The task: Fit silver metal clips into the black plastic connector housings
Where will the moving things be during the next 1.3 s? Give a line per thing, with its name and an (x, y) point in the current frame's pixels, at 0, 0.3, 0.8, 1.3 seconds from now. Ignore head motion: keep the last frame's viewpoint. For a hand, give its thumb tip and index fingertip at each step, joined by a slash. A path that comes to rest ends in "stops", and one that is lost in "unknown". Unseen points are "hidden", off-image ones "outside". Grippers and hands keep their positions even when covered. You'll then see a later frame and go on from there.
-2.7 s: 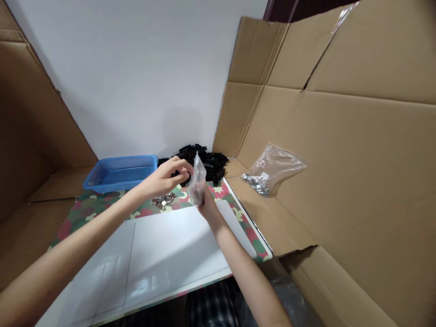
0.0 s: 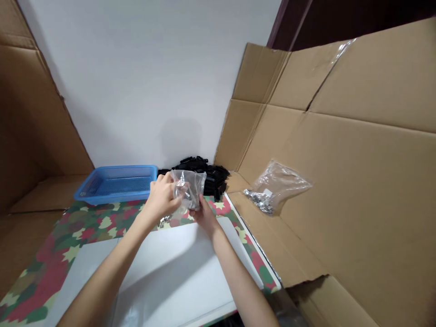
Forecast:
clear plastic bag of small metal parts: (189, 189) (195, 197) (200, 203) (202, 205)
left hand: (182, 191)/(189, 185) (192, 199)/(192, 200) (200, 208)/(196, 203) (199, 212)/(199, 207)
right hand: (199, 191)/(192, 197) (208, 192)/(197, 200) (210, 193)/(202, 200) (209, 195)/(203, 202)

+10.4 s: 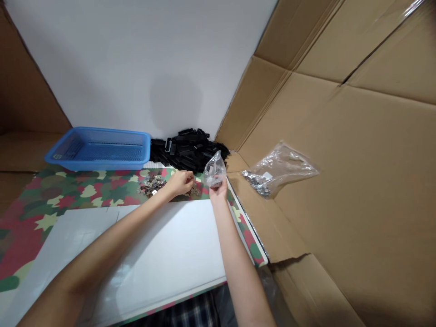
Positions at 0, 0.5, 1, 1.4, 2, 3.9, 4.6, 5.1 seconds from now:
clear plastic bag of small metal parts: (215, 171) (214, 171) (212, 171) (206, 177) (204, 176) (203, 180) (203, 175) (206, 174)
left hand: (191, 181)/(192, 185) (191, 181)/(192, 184) (197, 171)/(202, 173) (206, 179)/(202, 180) (196, 179)/(199, 178) (196, 187)/(200, 181) (198, 175)/(199, 176) (197, 162)/(194, 166)
right hand: (222, 172)/(216, 176) (221, 172)/(214, 173) (219, 174)/(215, 175) (214, 171)/(210, 174) (215, 170)/(208, 173) (205, 171)/(202, 171) (211, 174)/(208, 174) (213, 175)/(210, 174)

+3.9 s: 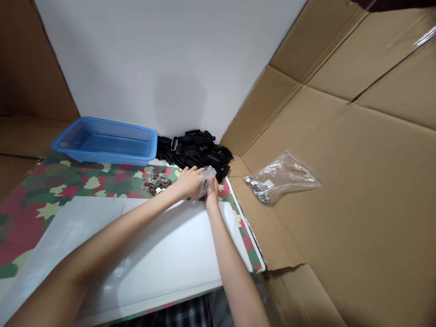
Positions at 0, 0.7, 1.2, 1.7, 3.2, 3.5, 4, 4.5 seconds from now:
clear plastic bag of small metal parts: (206, 181) (211, 177) (213, 176) hidden (224, 177) (227, 178) (252, 178) hidden
pinch of small metal clips: hidden hidden (202, 164) (198, 162) (195, 188) hidden hidden hidden
left hand: (200, 187)/(204, 182) (204, 175)/(204, 177) (204, 163)/(200, 166) (200, 159)/(198, 167) (189, 172)/(194, 173) (182, 187)/(185, 174) (227, 163)/(214, 170) (271, 174)/(267, 176)
right hand: (209, 172)/(205, 172) (215, 176)/(212, 176) (217, 177)/(213, 176) unknown

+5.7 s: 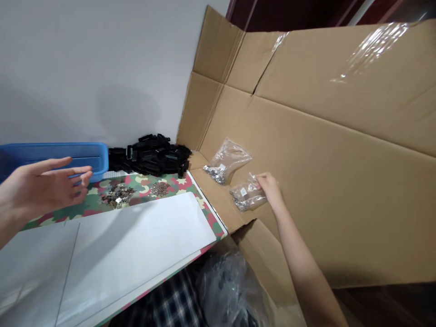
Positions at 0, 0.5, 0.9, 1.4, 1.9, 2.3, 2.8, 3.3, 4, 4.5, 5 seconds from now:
clear plastic bag of silver clips: (227, 161) (218, 161) (207, 162) (188, 165) (167, 186) (151, 190) (147, 165) (139, 173) (132, 179) stops
left hand: (79, 163)/(90, 169) (37, 170)/(46, 175) (111, 212)/(111, 216) (127, 239)/(129, 223) (132, 162)/(141, 149) (164, 138)/(160, 146) (154, 124)/(153, 127) (101, 177)/(108, 175) (99, 199)/(108, 188) (103, 204)/(112, 192) (103, 204)/(111, 192)
right hand: (255, 177)/(257, 180) (225, 158)/(226, 162) (214, 149)/(215, 153) (197, 158)/(200, 164) (176, 178)/(181, 183) (178, 174)/(175, 181) (156, 168)/(143, 183) (161, 160)/(169, 166) (149, 158)/(152, 161) (145, 157)/(146, 154) (148, 156)/(146, 156)

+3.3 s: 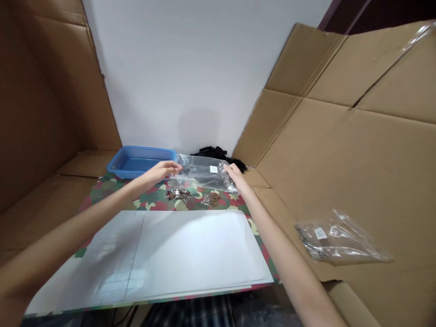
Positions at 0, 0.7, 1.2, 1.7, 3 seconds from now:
clear plastic bag of silver clips: (203, 174) (196, 177) (195, 179) (196, 178) (219, 174)
left hand: (179, 171)/(181, 170) (171, 188)/(177, 180) (173, 192)/(179, 184) (172, 192)/(178, 184) (253, 120)/(242, 126)
right hand: (223, 164)/(229, 172) (212, 161)/(213, 164) (209, 160)/(209, 157) (213, 159)/(210, 159) (247, 150)/(245, 150)

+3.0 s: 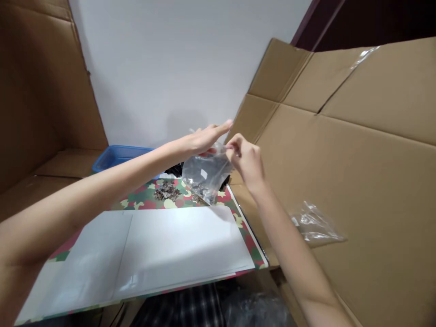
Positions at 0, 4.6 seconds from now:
clear plastic bag of silver clips: (206, 172) (278, 184)
right hand: (230, 150)/(228, 150) (203, 192)/(201, 195)

